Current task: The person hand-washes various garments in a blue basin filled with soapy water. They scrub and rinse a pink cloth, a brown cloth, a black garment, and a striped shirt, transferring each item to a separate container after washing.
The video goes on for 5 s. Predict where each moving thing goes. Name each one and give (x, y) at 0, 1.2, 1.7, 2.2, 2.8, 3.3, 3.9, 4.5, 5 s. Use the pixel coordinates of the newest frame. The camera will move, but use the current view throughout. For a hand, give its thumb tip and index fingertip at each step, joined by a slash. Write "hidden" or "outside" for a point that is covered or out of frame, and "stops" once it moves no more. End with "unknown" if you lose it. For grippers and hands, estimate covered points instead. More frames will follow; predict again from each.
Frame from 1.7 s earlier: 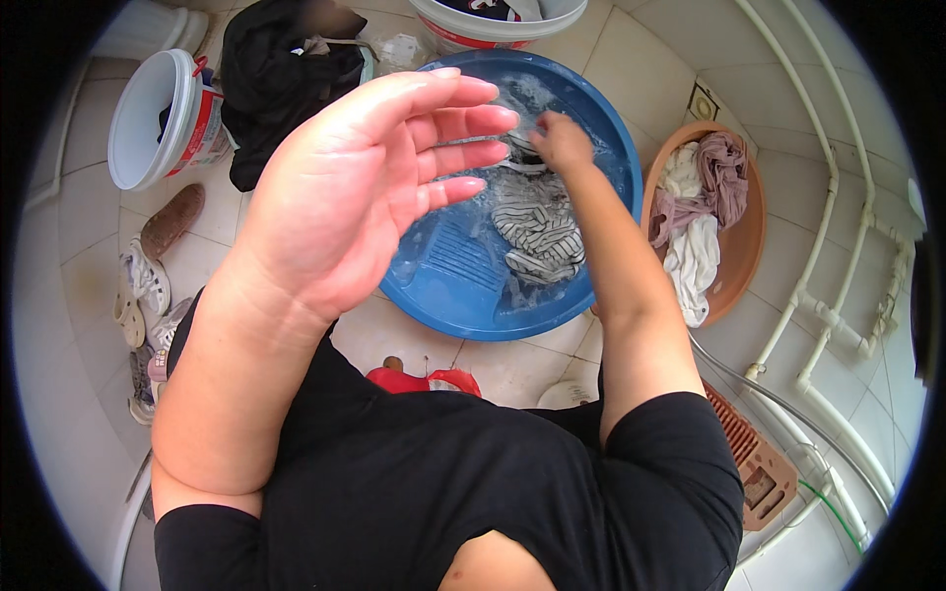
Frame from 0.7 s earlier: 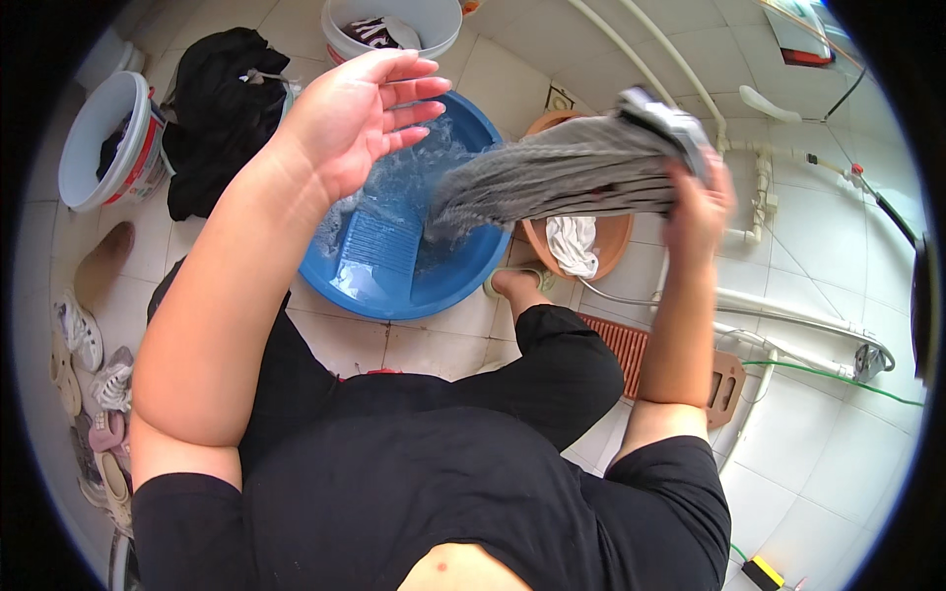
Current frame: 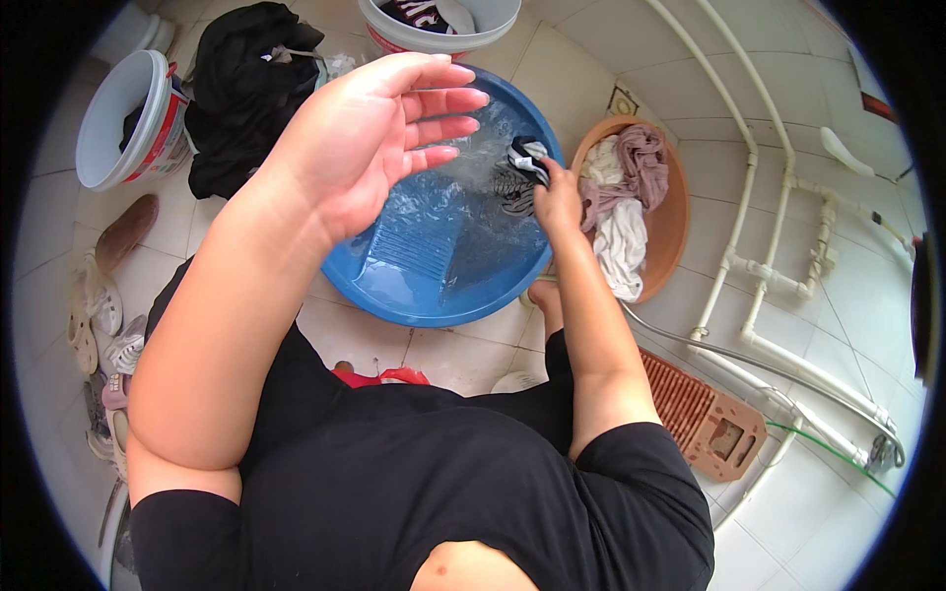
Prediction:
black-and-white striped shirt: (520, 174) (504, 224) (684, 212) (505, 199) (498, 236) (672, 210) (536, 155) (513, 211) (519, 195)
left hand: (432, 58)/(470, 78) (447, 50)/(485, 74) (444, 47)/(479, 68) (433, 66)/(467, 86) (469, 84)/(485, 104) (483, 242)/(505, 131) (527, 128)/(566, 133) (510, 249)/(550, 226) (487, 138)/(525, 158)
right hand: (540, 188)/(549, 157) (531, 219)/(527, 215) (848, 279)/(832, 215) (509, 213)/(521, 194) (513, 225)/(509, 216) (842, 340)/(838, 245) (612, 245)/(591, 238) (640, 217)/(583, 160) (552, 275)/(522, 208)

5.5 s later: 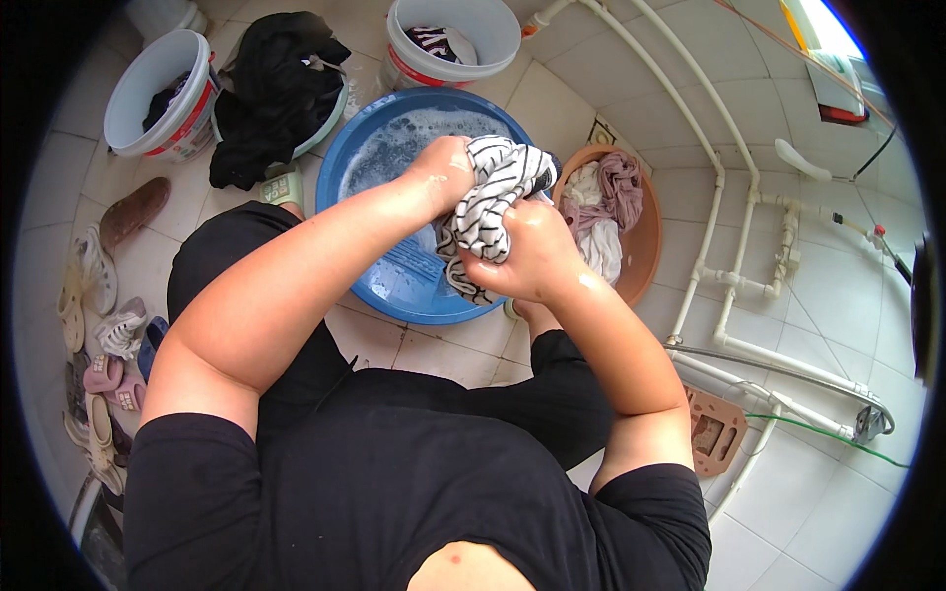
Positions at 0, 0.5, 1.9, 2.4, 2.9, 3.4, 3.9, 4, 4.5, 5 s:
black-and-white striped shirt: (495, 192) (501, 187) (173, 87) stops
navy garment with red and white trim: (439, 44) (439, 44) (439, 44) (439, 44) (429, 60) (590, 95) (485, 187) (482, 192) (456, 212) (540, 196)
left hand: (491, 163)/(486, 165) (413, 131)/(409, 116) (400, 223)/(391, 187) (432, 179)/(429, 141) (434, 150)/(433, 113) (461, 173)/(463, 133) (460, 211)/(467, 171) (460, 215)/(467, 174) (464, 233)/(475, 189) (455, 258)/(466, 216)
right hand: (474, 256)/(481, 231) (542, 194)/(508, 177) (457, 71)/(461, 71) (442, 72)/(456, 71) (435, 69)/(432, 55) (650, 114)/(631, 96) (503, 199)/(515, 187) (486, 215)/(496, 194) (452, 258)/(474, 249) (579, 191)/(572, 181)

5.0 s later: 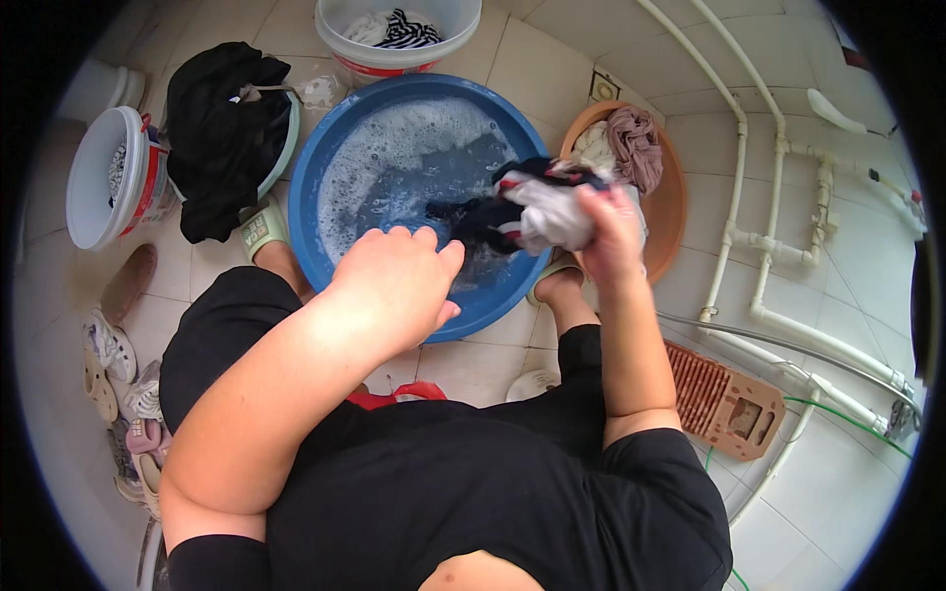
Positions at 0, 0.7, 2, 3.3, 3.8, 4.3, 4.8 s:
navy garment with red and white trim: (529, 207) (471, 187) (475, 255) (478, 189) (472, 176) (479, 194) (638, 334)
left hand: (435, 310)/(441, 252) (423, 310)/(424, 252) (431, 304)/(430, 258) (407, 271)/(406, 222) (415, 287)/(418, 233) (420, 276)/(416, 232) (444, 242)/(456, 147)
right hand: (579, 187)/(569, 174) (494, 183)/(511, 168) (485, 223)/(491, 219) (502, 213)/(501, 194) (481, 236)/(487, 217) (477, 235)/(480, 229) (713, 299)/(659, 194)

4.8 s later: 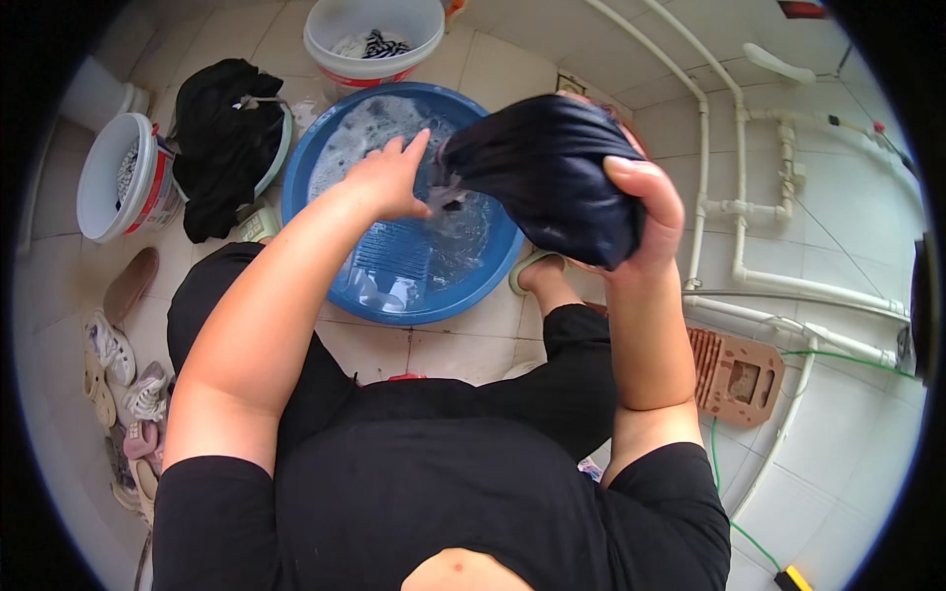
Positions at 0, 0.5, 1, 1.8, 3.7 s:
navy garment with red and white trim: (544, 174) (478, 166) (463, 167) (441, 176) (84, 147)
left hand: (419, 211)/(425, 130) (486, 153)/(494, 130) (423, 107)/(455, 111) (421, 125)/(456, 122) (74, 133)/(62, 146)
right hand: (621, 159)/(562, 100) (525, 220)/(524, 197) (520, 178)/(480, 156) (515, 154)/(443, 146) (443, 205)/(433, 209)

